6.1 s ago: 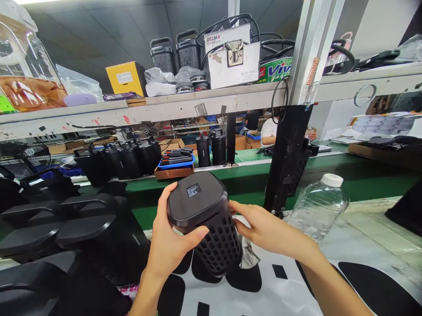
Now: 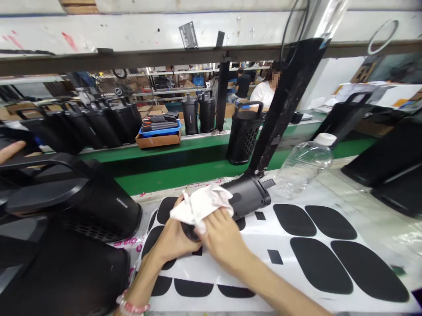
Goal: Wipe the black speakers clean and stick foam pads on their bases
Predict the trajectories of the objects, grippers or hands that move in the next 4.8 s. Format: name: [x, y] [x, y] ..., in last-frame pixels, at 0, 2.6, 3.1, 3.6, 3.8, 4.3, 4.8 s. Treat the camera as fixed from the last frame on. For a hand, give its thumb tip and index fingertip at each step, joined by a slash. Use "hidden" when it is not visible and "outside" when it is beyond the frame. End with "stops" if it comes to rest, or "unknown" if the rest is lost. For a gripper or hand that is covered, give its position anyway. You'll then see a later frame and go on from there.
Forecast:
black Merkury speaker: [228, 206] [244, 221] [247, 226] [247, 233] [255, 233] [254, 229] [254, 221]
white cloth: [201, 204] [218, 222] [243, 217] [266, 214] [249, 215] [324, 219] [318, 197]
left hand: [201, 237]/[187, 193] [202, 267]/[197, 208] [211, 263]/[212, 219] [214, 264]/[205, 205] [211, 262]/[203, 205] [209, 257]/[203, 204] [203, 242]/[191, 198]
right hand: [204, 218]/[198, 211] [206, 253]/[199, 234] unknown

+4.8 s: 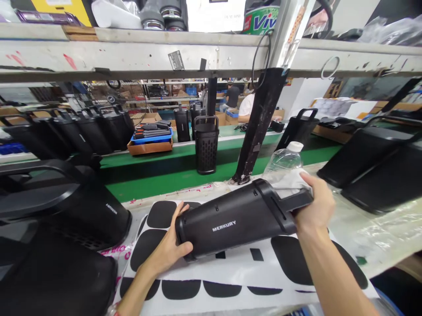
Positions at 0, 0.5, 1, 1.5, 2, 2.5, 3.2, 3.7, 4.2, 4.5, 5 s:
black Merkury speaker: [237, 221] [231, 209] [216, 205] [200, 207] [195, 210] [194, 203] [195, 202] [197, 202] stops
white cloth: [289, 196] [274, 163] [245, 146] [239, 133] [235, 177] [204, 184] [213, 163] [219, 165] [220, 165] [220, 166] [214, 137]
left hand: [190, 243]/[181, 203] [192, 232]/[182, 205] [175, 203]/[172, 178] [209, 181]/[182, 148] [194, 171]/[172, 154] [198, 178]/[177, 153] [196, 178]/[178, 154] [200, 177]/[180, 154] [201, 177]/[182, 153] [202, 177]/[182, 153] [206, 181]/[184, 154]

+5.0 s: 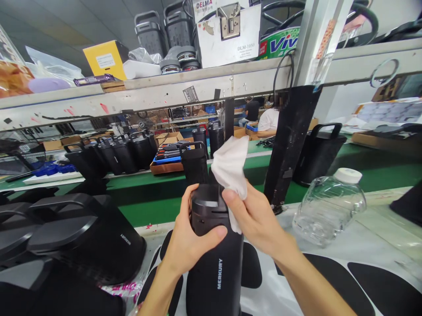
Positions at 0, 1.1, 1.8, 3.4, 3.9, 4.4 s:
black Merkury speaker: [214, 255] [223, 266] [219, 255] [209, 245] [212, 250] [214, 254]
white cloth: [231, 171] hidden [233, 176] [239, 191] [249, 218] [311, 238]
left hand: [222, 223]/[198, 185] [241, 239]/[208, 190] [188, 195]/[196, 182] [195, 227]/[194, 192] [194, 239]/[195, 197] [201, 246]/[195, 187]

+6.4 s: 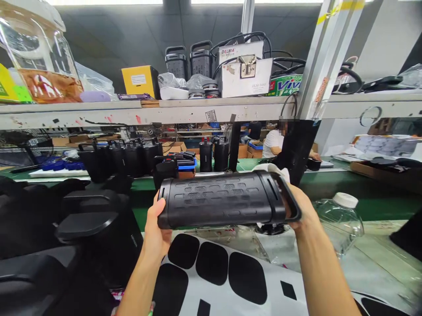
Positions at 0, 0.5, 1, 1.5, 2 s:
black Merkury speaker: [224, 201] [232, 218] [219, 209] [221, 205] [223, 188]
white cloth: [274, 176] [275, 197] [277, 222] [286, 213] [241, 202]
left hand: [166, 196]/[169, 189] [194, 238]/[171, 187] [156, 197]/[161, 192] [169, 196]/[178, 194] [160, 192]/[172, 186]

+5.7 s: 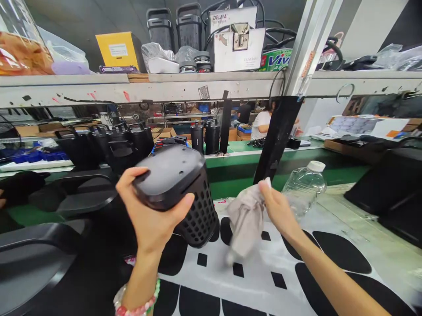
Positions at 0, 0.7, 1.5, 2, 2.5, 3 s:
black Merkury speaker: [170, 193] [196, 201] [192, 201] [189, 200] [190, 200] [204, 198]
white cloth: [245, 221] [269, 207] stops
black foam pad with cutout: [228, 231] [228, 231] [228, 231] [237, 230] [245, 225] [306, 160]
right hand: [264, 180]/[268, 199] [231, 226]/[218, 224] [230, 225]/[217, 223] [229, 226]/[217, 227] [244, 227]/[243, 233] [318, 161]/[333, 163]

